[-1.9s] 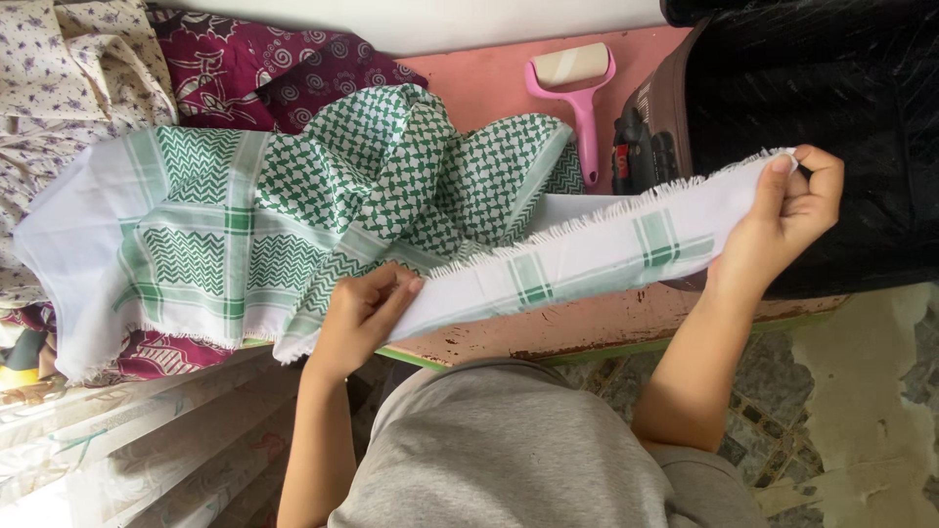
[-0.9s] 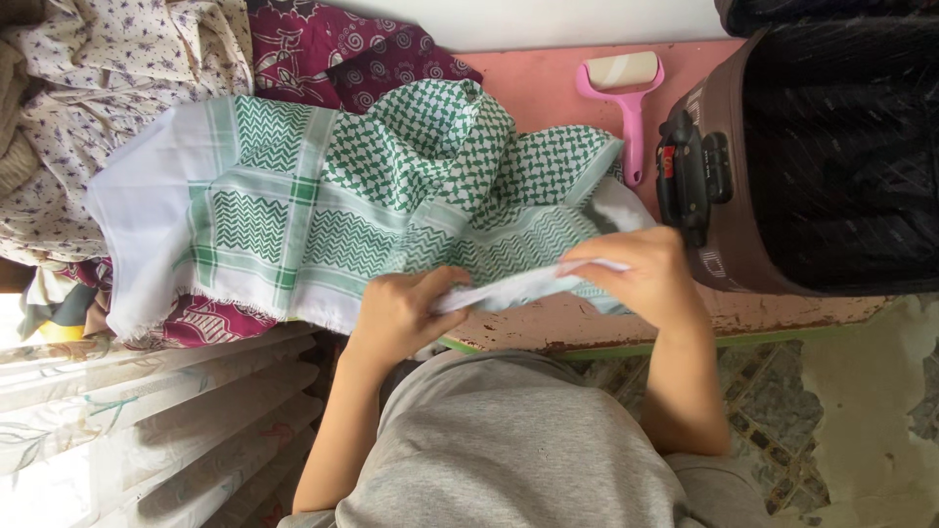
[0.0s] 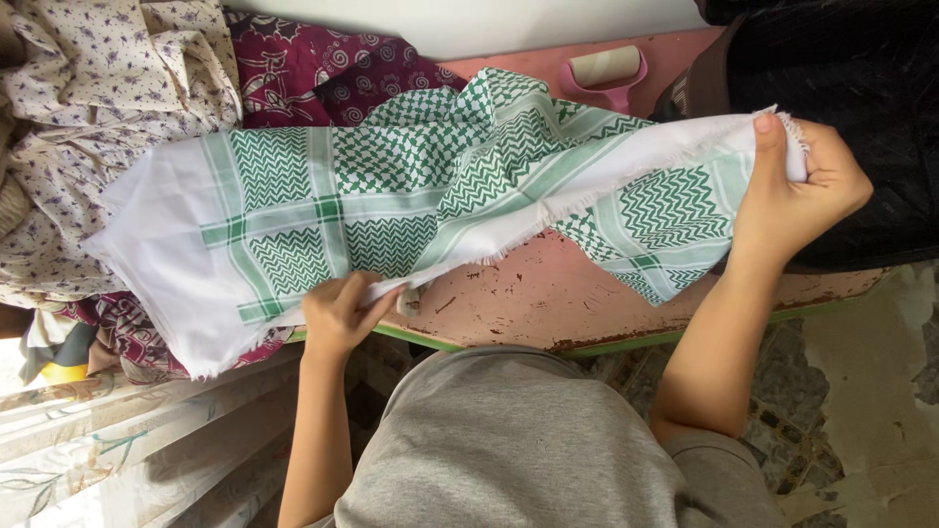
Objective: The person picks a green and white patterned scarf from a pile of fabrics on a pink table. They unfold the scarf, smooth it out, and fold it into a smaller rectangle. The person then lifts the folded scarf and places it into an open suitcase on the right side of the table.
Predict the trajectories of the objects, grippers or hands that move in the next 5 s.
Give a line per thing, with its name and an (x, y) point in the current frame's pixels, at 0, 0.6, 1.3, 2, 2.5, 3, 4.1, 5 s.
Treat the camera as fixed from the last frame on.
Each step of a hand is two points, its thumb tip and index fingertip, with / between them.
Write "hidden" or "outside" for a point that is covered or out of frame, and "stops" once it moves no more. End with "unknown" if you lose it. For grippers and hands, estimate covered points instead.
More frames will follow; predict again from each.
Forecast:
green and white patterned scarf: (440, 198) (430, 198) (429, 201) (428, 196) (436, 208) (424, 221) (437, 198) (471, 215)
left hand: (398, 287)/(375, 284) (346, 311)/(342, 312) (379, 296)/(381, 277) (348, 298)/(337, 288) (248, 333)/(248, 300) (275, 267)/(278, 271) (358, 274)/(338, 272) (429, 282)/(428, 273)
right hand: (764, 123)/(773, 128) (732, 109)/(746, 120) (715, 119)/(735, 128) (732, 113)/(742, 117) (755, 156)/(749, 168) (659, 157)/(671, 154) (607, 158)/(613, 164) (627, 154)/(645, 130)

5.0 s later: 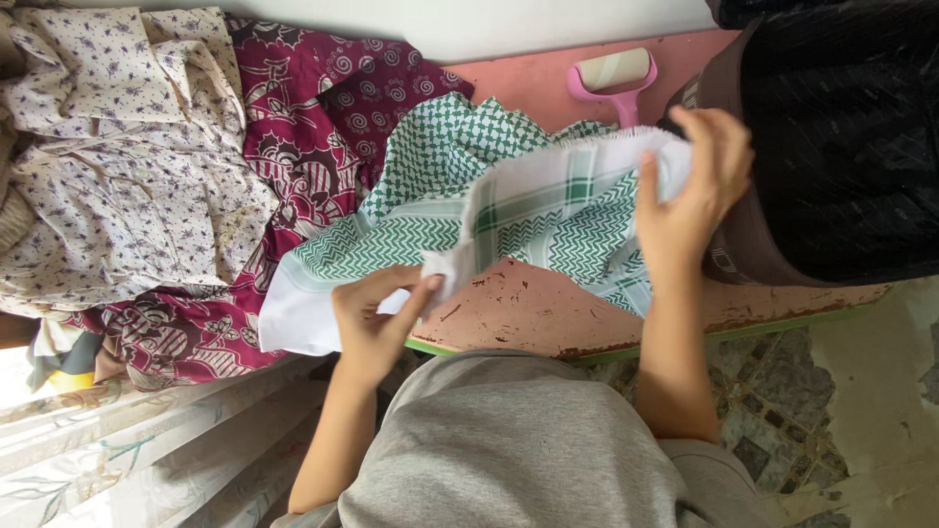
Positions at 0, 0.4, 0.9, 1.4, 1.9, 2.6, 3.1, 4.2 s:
green and white patterned scarf: (477, 213) (479, 210) (481, 212) (517, 205) (512, 195) (517, 200) (530, 207) (529, 208)
left hand: (433, 281)/(432, 271) (474, 299)/(473, 284) (485, 301)/(484, 283) (311, 247)/(321, 228) (247, 269)/(231, 257) (276, 262)/(267, 259) (341, 288)/(338, 269) (399, 292)/(402, 287)
right hand: (637, 154)/(657, 129) (495, 294)/(501, 281) (515, 277)/(525, 276) (801, 156)/(790, 168) (823, 154)/(809, 164) (800, 135)/(789, 156) (810, 141)/(800, 153) (801, 149)/(791, 164)

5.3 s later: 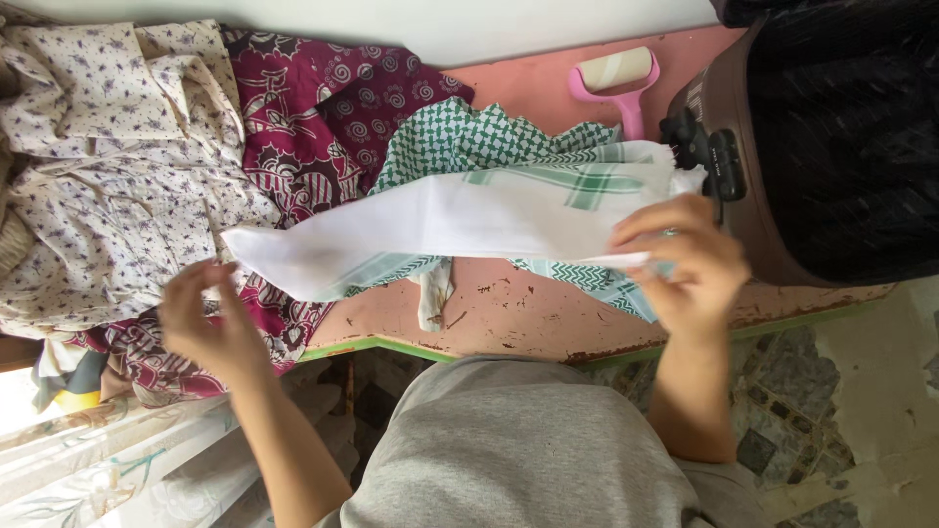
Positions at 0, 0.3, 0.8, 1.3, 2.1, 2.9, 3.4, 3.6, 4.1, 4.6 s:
green and white patterned scarf: (491, 208) (493, 212) (528, 215) (515, 215) (525, 238) (528, 279) (519, 285) (519, 285) (522, 285) (616, 275)
left hand: (214, 262)/(229, 260) (489, 319)/(481, 274) (368, 277)/(362, 266) (320, 261)/(318, 257) (446, 308)/(415, 305) (492, 299)/(480, 270) (449, 271)/(451, 260) (430, 273)/(429, 269) (422, 280)/(411, 262) (465, 240)/(468, 254)
right hand: (621, 256)/(632, 255) (520, 296)/(526, 294) (833, 206)/(820, 225) (762, 172)/(800, 152) (687, 212)/(676, 211) (505, 311)/(512, 262) (539, 265)/(545, 252) (538, 292)/(551, 276) (610, 259)/(613, 259) (844, 208)/(818, 216)

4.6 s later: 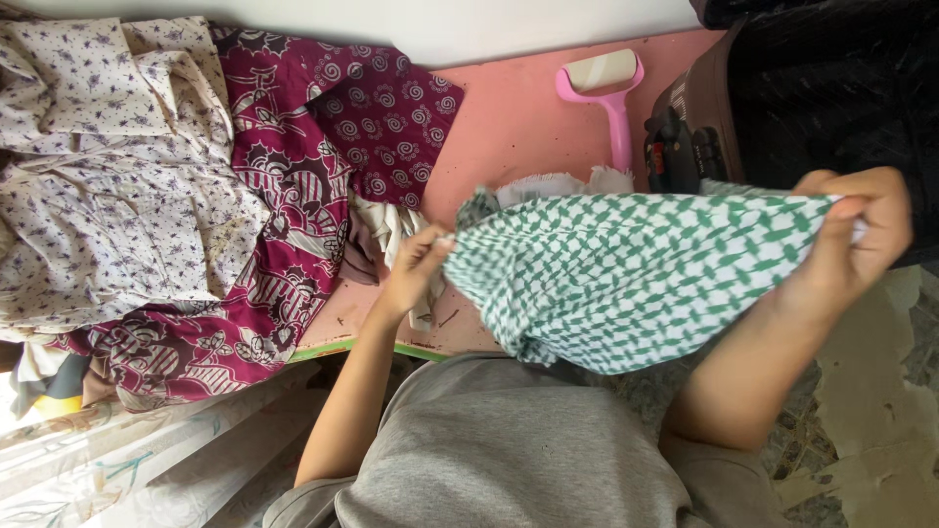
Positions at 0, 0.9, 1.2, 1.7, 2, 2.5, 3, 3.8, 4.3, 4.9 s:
green and white patterned scarf: (609, 271) (580, 204) (556, 214) (504, 202) (544, 212) (508, 224) (450, 212) (463, 219) (491, 216) (495, 211)
left hand: (458, 237)/(461, 251) (264, 223)/(272, 220) (400, 205)/(385, 203) (105, 233)/(158, 221) (371, 306)/(378, 287) (374, 250)/(364, 216) (81, 335)/(31, 230) (47, 276)/(53, 277) (457, 301)/(436, 272) (452, 276)/(443, 269)
right hand: (834, 203)/(809, 212) (903, 178)/(898, 155) (714, 185)/(725, 185) (838, 151)/(829, 162) (796, 167)/(794, 173) (731, 169)/(735, 175) (918, 146)/(914, 146) (912, 145)/(902, 140) (902, 139)/(910, 129) (876, 151)/(866, 165)

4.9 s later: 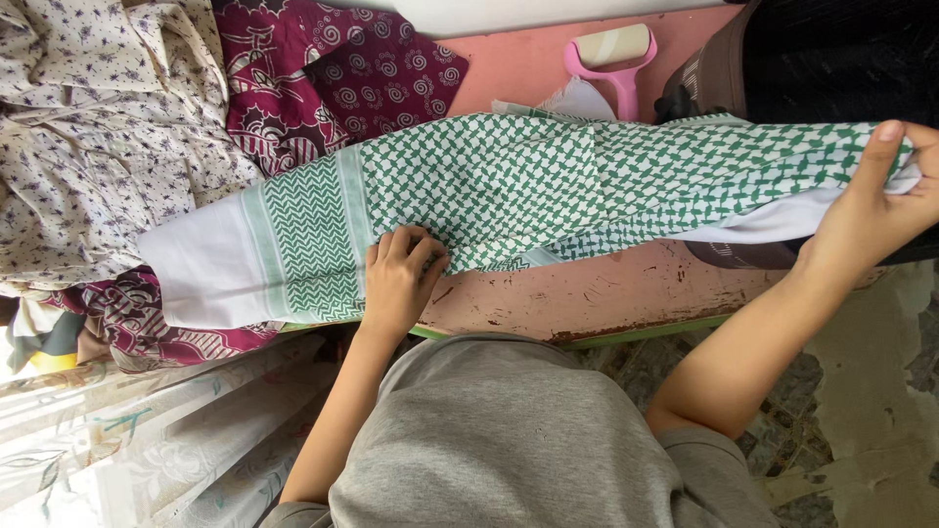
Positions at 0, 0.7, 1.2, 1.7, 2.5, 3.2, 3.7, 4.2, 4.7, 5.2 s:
green and white patterned scarf: (491, 194) (511, 219) (450, 221) outside (352, 174) (410, 150) (355, 184) (402, 173) (395, 174) (393, 176)
left hand: (448, 259)/(438, 252) (193, 290)/(174, 263) (313, 277)/(312, 267) (67, 36)/(36, 14) (18, 356)/(49, 288) (261, 285)/(271, 273) outside (409, 302)/(374, 271) (404, 239)/(412, 199) (385, 238)/(395, 204)
right hand: (882, 132)/(872, 149) (824, 159)/(837, 177) (620, 224)/(608, 185) outside (602, 238)/(602, 228) (426, 301)/(414, 235) (510, 251)/(502, 226) (534, 229)/(525, 220) (526, 239)/(525, 226) (553, 227)/(550, 216)

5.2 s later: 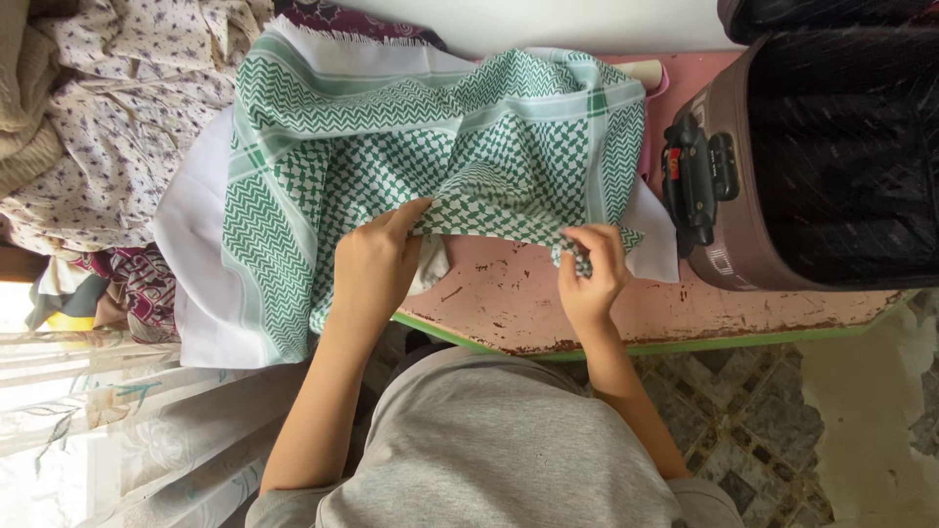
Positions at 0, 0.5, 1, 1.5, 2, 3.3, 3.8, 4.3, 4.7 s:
green and white patterned scarf: (425, 179) (425, 192) (422, 204) (423, 197) (426, 192) (436, 171) (419, 147) (472, 114) (450, 135)
left hand: (414, 233)/(427, 202) (476, 317)/(489, 305) (486, 328)/(504, 312) (473, 323)/(481, 290) (451, 300)/(471, 275) outside unknown
right hand: (568, 242)/(566, 229) (623, 266)/(623, 251) (596, 300)/(580, 285) (529, 319)/(534, 301) (496, 321)/(498, 310) (467, 241)/(480, 242) (425, 247)/(446, 235) (737, 158)/(745, 148) (760, 202)/(762, 189)

